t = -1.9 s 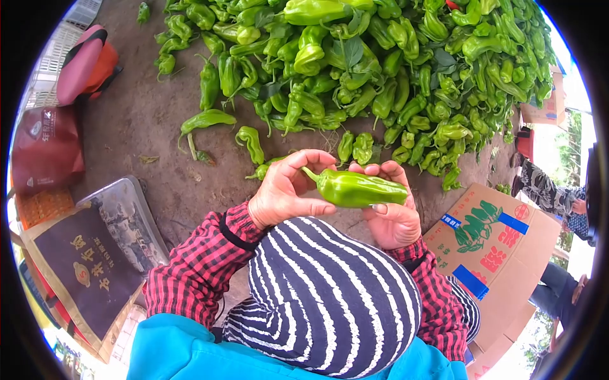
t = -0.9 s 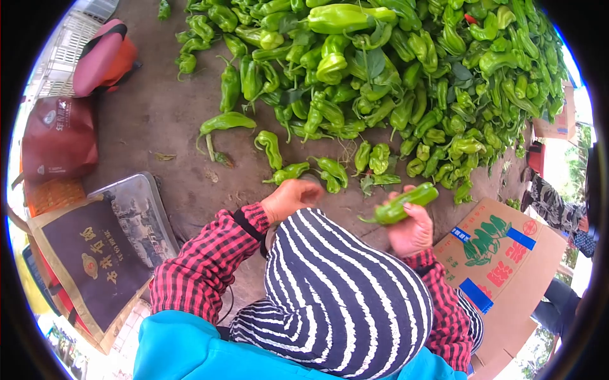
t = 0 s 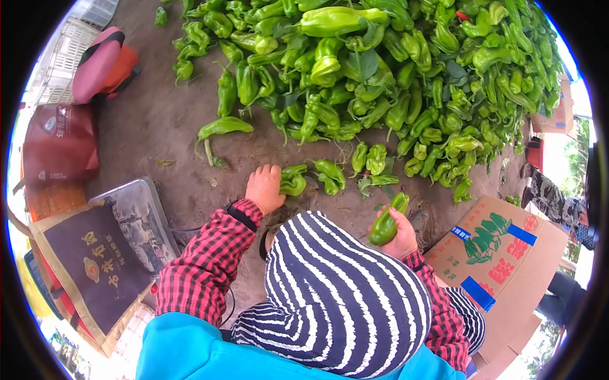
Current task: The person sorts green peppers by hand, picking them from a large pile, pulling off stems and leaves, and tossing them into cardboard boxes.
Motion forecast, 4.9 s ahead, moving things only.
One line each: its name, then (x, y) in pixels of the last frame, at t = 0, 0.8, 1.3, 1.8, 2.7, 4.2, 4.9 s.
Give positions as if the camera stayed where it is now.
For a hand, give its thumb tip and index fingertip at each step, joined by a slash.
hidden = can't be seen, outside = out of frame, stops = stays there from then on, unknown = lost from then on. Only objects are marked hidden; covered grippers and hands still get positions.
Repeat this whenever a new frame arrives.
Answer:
smooth green pepper: (389, 219) (388, 237) hidden hidden hidden hidden hidden
bunch of green peppers: (291, 181) (308, 179) (394, 199) (423, 225) (447, 231) (410, 234) (423, 224)
wrinkled green pepper: (377, 159) (377, 159) (377, 159) (379, 158) (387, 191) hidden hidden
small green pepper: (360, 157) (360, 157) (360, 157) (360, 157) (360, 157) hidden (328, 147)
curved green pepper: (329, 174) (329, 174) (329, 174) (329, 174) (329, 174) (340, 190) (351, 172)
left hand: (281, 189)/(275, 173) (276, 188)/(280, 168) (348, 215)/(350, 193) (373, 182)/(387, 166) (398, 187)/(395, 193) (330, 190)/(344, 188) (347, 151)/(347, 147)
right hand: (391, 210)/(385, 206) (387, 254)/(385, 238) (370, 222)/(370, 199) (396, 231)/(396, 221) (416, 245)/(407, 208) (399, 253)/(387, 230) (416, 238)/(401, 212)

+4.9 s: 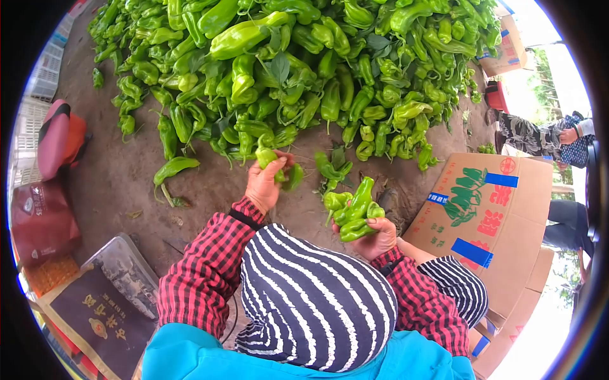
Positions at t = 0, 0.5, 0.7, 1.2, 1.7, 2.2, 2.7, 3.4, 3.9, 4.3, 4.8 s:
bunch of green peppers: (355, 211) (503, 234) (574, 270) hidden hidden hidden hidden hidden hidden hidden hidden
small green pepper: (267, 159) (293, 145) stops
bunch of green peppers: hidden (324, 171) (320, 169) (299, 168) (345, 214) (348, 230) (342, 217) (341, 224) stops
long green pepper: hidden hidden hidden hidden hidden (257, 157) (272, 167) hidden hidden hidden hidden
bunch of green peppers: hidden hidden hidden hidden hidden hidden hidden hidden hidden (243, 154) (249, 190)
left hand: (282, 159)/(282, 154) (314, 183)/(318, 163) (309, 179)/(310, 161) (302, 182)/(305, 168) (336, 241)/(349, 208) (248, 164)/(245, 144) (267, 171)/(283, 184) (273, 146)/(261, 137) (249, 165)/(253, 148) (234, 166)/(231, 151) (234, 196)/(236, 181)
right hand: (374, 222)/(353, 200) (516, 271)/(514, 228) (566, 286)/(570, 272) (558, 260)/(564, 251) (340, 206)/(352, 194) (343, 236)/(344, 214) (343, 229)/(331, 200) (343, 234)/(332, 212) (342, 238)/(334, 217) stops

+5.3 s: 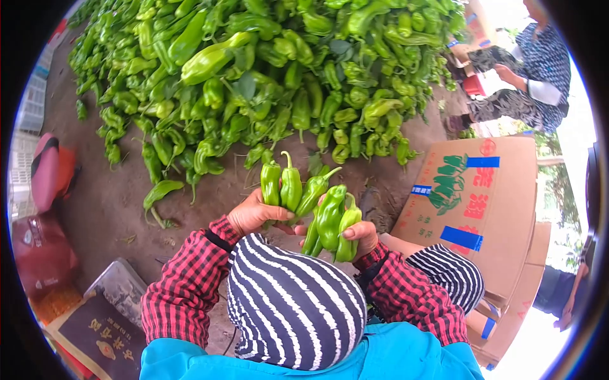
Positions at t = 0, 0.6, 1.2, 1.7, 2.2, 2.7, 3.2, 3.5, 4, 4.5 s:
bunch of green peppers: (332, 223) (518, 223) hidden hidden hidden hidden hidden hidden hidden hidden
bunch of green peppers: (290, 186) (296, 182) (304, 184) (348, 212) (361, 234) (353, 238) (347, 255) (352, 252) (389, 254) (421, 266)
left hand: (290, 215)/(296, 190) (316, 213)/(316, 194) (314, 211)/(316, 200) (236, 159)/(221, 149) (222, 157)/(214, 156) (244, 136)/(217, 115) (247, 144)/(232, 131) (239, 158)/(230, 153) (228, 175)/(225, 170) (224, 100)/(240, 108)
right hand: (349, 233)/(316, 202) (534, 243)/(528, 198) (501, 192)/(511, 156) (341, 204)/(351, 188) (347, 243)/(352, 225) (340, 253)/(338, 236) (339, 254)/(335, 238) (341, 249)/(339, 237) (387, 250)/(379, 231) (428, 259)/(414, 242)

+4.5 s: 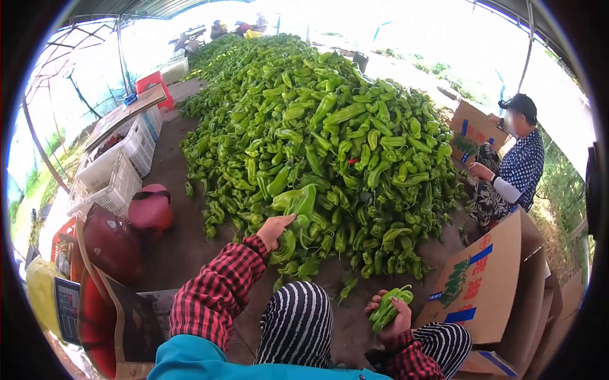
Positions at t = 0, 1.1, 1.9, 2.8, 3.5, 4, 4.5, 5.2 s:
bunch of green peppers: (390, 308) (446, 301) (427, 311) (446, 301) (397, 319) (430, 316) (548, 305) hidden
large pointed green pepper: (302, 207) (408, 259) (403, 283) (396, 260) (373, 240) (374, 234) (394, 252) (410, 282)
twisted green pepper: (285, 244) (369, 301) (355, 316) (368, 304) (374, 298) (407, 289) hidden hidden
left hand: (294, 214)/(300, 220) (400, 270)/(399, 277) (396, 315)/(398, 295) (380, 259)/(401, 277) (378, 246)/(382, 250) (371, 235)/(381, 242) (389, 254)/(395, 263) (404, 297)/(411, 289)
right hand: (392, 300)/(383, 292) (455, 308)/(449, 276) (423, 329)/(419, 288) (455, 311)/(449, 279) (412, 328)/(381, 299) (449, 326)/(422, 289) (553, 300)/(554, 292) (477, 299)/(483, 270)

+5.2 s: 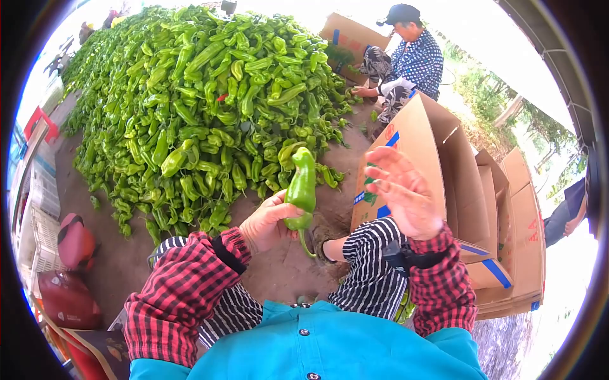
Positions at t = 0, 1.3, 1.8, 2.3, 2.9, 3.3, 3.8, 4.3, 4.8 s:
large pointed green pepper: (302, 189) (297, 193) (278, 261) hidden hidden hidden hidden hidden hidden
slim green pepper: hidden hidden (269, 221) (269, 221) (269, 221) (269, 221) (267, 238) (277, 233) (249, 215)
left hand: (300, 208)/(308, 196) (289, 209)/(280, 192) (271, 263)/(266, 254) (289, 255)/(291, 240) (198, 193)/(198, 182) (173, 241)/(172, 238) (198, 282)/(198, 283) (220, 228)/(212, 213) (224, 229)/(215, 213)
right hand: (385, 184)/(381, 150) (535, 190)/(508, 151) (364, 190)/(337, 162) (317, 161)/(308, 158) (301, 163)/(295, 165) (293, 179)/(290, 184) (259, 238)/(263, 232) (276, 241)/(282, 231) (235, 214)/(239, 216)

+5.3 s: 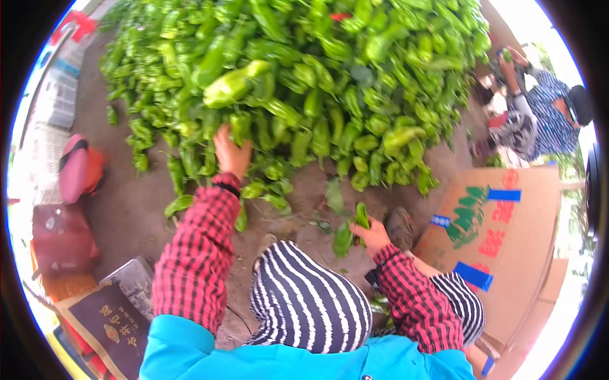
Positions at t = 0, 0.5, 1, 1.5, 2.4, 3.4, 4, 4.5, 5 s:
slim green pepper: (362, 220) (382, 213) (370, 216) (346, 222) (352, 204) (380, 205) (378, 208) (408, 215) (339, 218)
stubby green pepper: (343, 238) (354, 228) hidden hidden hidden hidden hidden hidden hidden
bunch of light green peppers: (240, 127) (233, 125) (262, 167) (324, 232) (324, 209) (354, 192) (359, 192) (366, 192) (364, 212)
leafy pepper stem: hidden hidden hidden hidden hidden (299, 204) (313, 220) (298, 215) (245, 205)
left hand: (249, 140)/(230, 125) (246, 128)/(231, 122) (248, 158)/(264, 150) (280, 154)/(271, 151) (291, 184)/(301, 188) (308, 207)/(307, 203) (311, 219)/(316, 220) (291, 218)/(290, 213) (224, 177)/(230, 188)
right hand: (352, 222)/(353, 218) (371, 219)/(370, 211) (356, 219)/(353, 221) (330, 228)/(332, 207) (332, 213)/(322, 192) (369, 193)/(357, 182) (371, 195)/(359, 182) (364, 213)/(371, 168) (378, 214)/(347, 194)

